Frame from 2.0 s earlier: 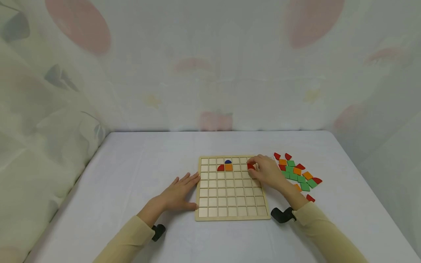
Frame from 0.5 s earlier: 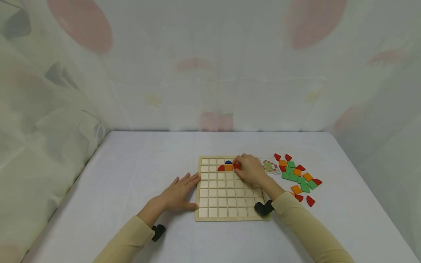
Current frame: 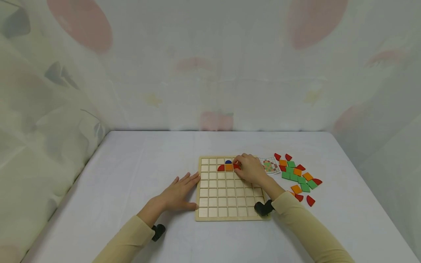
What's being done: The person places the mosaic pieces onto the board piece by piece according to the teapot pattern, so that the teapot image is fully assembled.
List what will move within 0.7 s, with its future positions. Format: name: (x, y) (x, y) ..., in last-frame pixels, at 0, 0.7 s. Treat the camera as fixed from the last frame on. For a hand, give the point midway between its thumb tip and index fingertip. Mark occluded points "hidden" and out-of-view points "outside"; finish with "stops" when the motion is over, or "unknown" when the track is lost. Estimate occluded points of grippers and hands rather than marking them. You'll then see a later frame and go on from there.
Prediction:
right hand: (229, 167) (241, 163)

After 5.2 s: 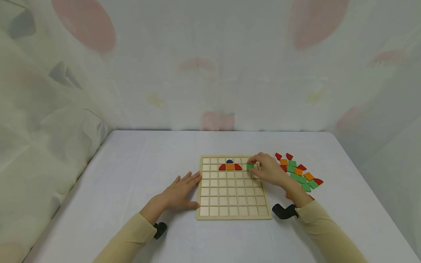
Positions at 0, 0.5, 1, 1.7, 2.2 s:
green square tile: (251, 167) (234, 170) (226, 173) (223, 174) (223, 174)
right hand: (244, 168) (227, 173) (220, 175) stops

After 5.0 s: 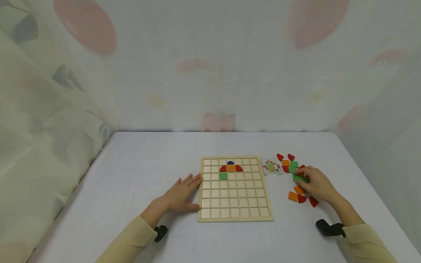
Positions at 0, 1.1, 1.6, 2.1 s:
green square tile: (297, 178) (297, 177) (290, 173) (274, 170)
right hand: (293, 179) (293, 179) (285, 175) (269, 172)

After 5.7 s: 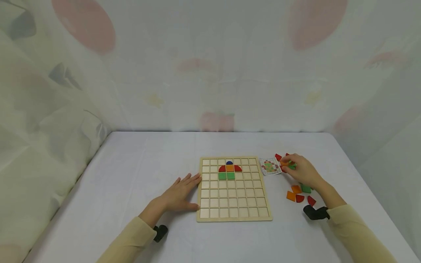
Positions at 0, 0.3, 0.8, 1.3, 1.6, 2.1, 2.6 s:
green square tile: (291, 168) (291, 168) (291, 168) (291, 169) (291, 169) (290, 166) (275, 163)
right hand: (279, 166) (283, 167) (286, 169) (287, 171) (287, 171) (286, 168) (272, 165)

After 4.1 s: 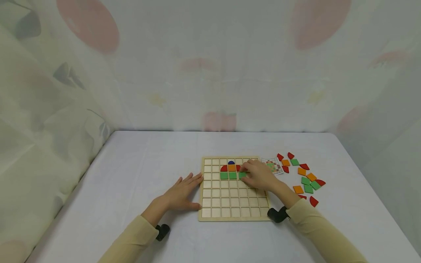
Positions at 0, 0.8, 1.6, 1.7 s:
right hand: (237, 177) (235, 177) (250, 170) (253, 169)

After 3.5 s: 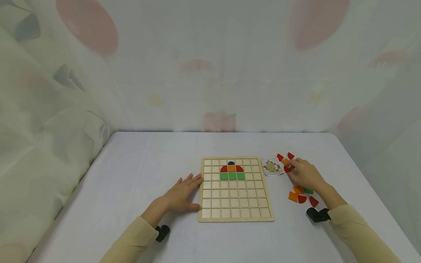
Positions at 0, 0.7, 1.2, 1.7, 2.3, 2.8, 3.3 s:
red quarter-circle tile: (287, 169) (290, 171) (292, 171) (291, 170) (292, 167) (282, 166) (266, 168)
right hand: (284, 171) (287, 172) (291, 174) (287, 172) (287, 171) (279, 168) (261, 171)

